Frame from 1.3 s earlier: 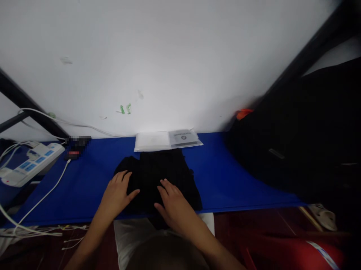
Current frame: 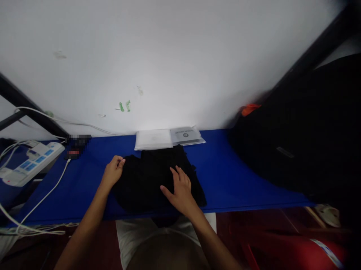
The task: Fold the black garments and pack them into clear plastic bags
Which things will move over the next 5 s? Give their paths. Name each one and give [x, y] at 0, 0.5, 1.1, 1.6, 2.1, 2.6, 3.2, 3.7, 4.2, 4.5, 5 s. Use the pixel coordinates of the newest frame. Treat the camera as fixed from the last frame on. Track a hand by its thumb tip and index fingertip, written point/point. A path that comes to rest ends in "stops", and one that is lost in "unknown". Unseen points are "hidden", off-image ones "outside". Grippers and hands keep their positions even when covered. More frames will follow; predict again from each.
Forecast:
black garment: [159, 181] [158, 181] [160, 180] [160, 187] [164, 186] stops
clear plastic bag with printed logo: [187, 135] [187, 135] [187, 135] [187, 135] [187, 135] [185, 136] [190, 128] [156, 130] [155, 138] stops
left hand: [124, 160]/[123, 162] [130, 168]/[126, 161] [151, 188]/[142, 171] [172, 172]/[169, 156] [176, 169]/[173, 155] [176, 169]/[173, 154] [175, 168]/[173, 154] [175, 168]/[173, 154] [175, 167]/[173, 155] [170, 152]/[168, 149] [165, 142]/[165, 138]
right hand: [163, 185]/[171, 168] [170, 189]/[177, 173] [167, 185]/[174, 168] [169, 185]/[176, 169] [181, 188]/[178, 173] [195, 141]/[186, 134] [204, 135]/[202, 128] [167, 133]/[162, 128] [168, 144]/[162, 136] [168, 144]/[164, 139] [167, 141]/[164, 139]

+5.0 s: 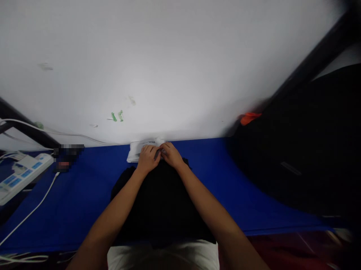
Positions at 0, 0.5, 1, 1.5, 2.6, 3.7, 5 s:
left hand: [160, 153]/[160, 150] [151, 154]/[156, 149] [151, 153]/[155, 148] [157, 152]/[157, 149] [157, 153]/[158, 151] [153, 151]/[154, 149] [151, 151]/[152, 150]

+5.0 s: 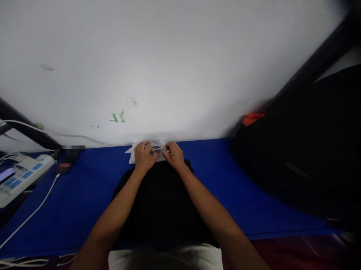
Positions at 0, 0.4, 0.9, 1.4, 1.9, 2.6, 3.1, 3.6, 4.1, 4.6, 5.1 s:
small black cloth piece: hidden hidden hidden hidden [150, 151] [147, 148] [144, 155] [178, 198] hidden hidden hidden
left hand: [153, 151]/[153, 151] [151, 151]/[152, 150] [146, 150]/[146, 149] [135, 150]/[134, 150] [139, 149]/[139, 149] [139, 148]/[139, 149] [135, 146]/[135, 149] [148, 154]/[146, 149] [165, 210]/[164, 185] [152, 204]/[150, 189] [122, 188]/[120, 184]
right hand: [165, 149]/[164, 149] [167, 148]/[167, 148] [169, 147]/[169, 147] [172, 146]/[172, 146] [171, 147]/[169, 146] [151, 153]/[145, 145] [151, 163]/[142, 156] [191, 206]/[176, 198] [197, 205]/[182, 206] [207, 205]/[191, 208] [209, 200]/[196, 202]

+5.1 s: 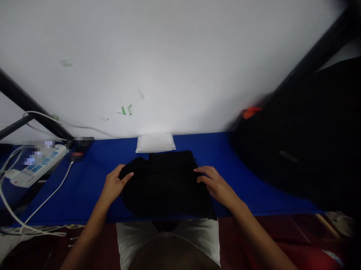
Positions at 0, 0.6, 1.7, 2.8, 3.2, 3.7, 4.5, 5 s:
left hand: [132, 172]/[129, 169] [153, 197]/[155, 180] [132, 204]/[138, 179] [130, 164]/[131, 157] [147, 179]/[145, 178] [145, 194]/[145, 191] [156, 192]/[151, 171] [157, 191]/[152, 170]
right hand: [209, 183]/[197, 184] [197, 189]/[190, 177] [185, 169]/[182, 168] [183, 176]/[181, 173] [184, 178]/[187, 183] [181, 199]/[185, 206] [175, 187]/[177, 173] [174, 186]/[177, 171]

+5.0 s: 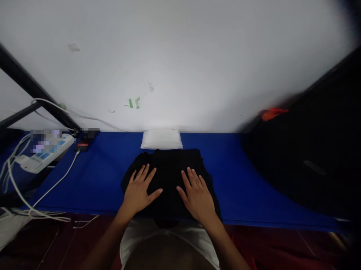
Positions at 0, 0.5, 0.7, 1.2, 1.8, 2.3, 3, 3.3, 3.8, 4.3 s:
left hand: [160, 189]/[156, 168] [160, 187]/[156, 168] [160, 186]/[156, 168] [160, 186]/[157, 167] [160, 186]/[156, 168] [159, 186]/[155, 169] [157, 223]/[162, 196] [149, 216]/[157, 208] [157, 210]/[163, 208] [173, 210]/[179, 206]
right hand: [178, 186]/[182, 171] [178, 184]/[182, 170] [178, 184]/[182, 170] [178, 184]/[182, 169] [178, 183]/[182, 170] [179, 184]/[182, 170] [178, 223]/[172, 190] [185, 216]/[175, 196] [189, 208]/[179, 198] [185, 205]/[180, 202]

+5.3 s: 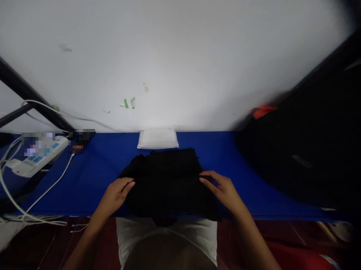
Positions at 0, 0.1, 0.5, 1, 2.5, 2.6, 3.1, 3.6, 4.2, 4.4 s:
left hand: [132, 182]/[135, 181] [134, 176]/[135, 176] [149, 161]/[147, 152] [148, 172]/[150, 171] [132, 191]/[126, 179] [132, 191]/[124, 180] [117, 174]/[108, 169] [147, 181]/[145, 166] [136, 176]/[132, 175] [144, 171]/[143, 167]
right hand: [201, 177]/[199, 175] [198, 172]/[195, 170] [190, 157]/[186, 149] [193, 163]/[190, 163] [196, 176]/[194, 176] [196, 176]/[194, 176] [199, 174]/[197, 175] stops

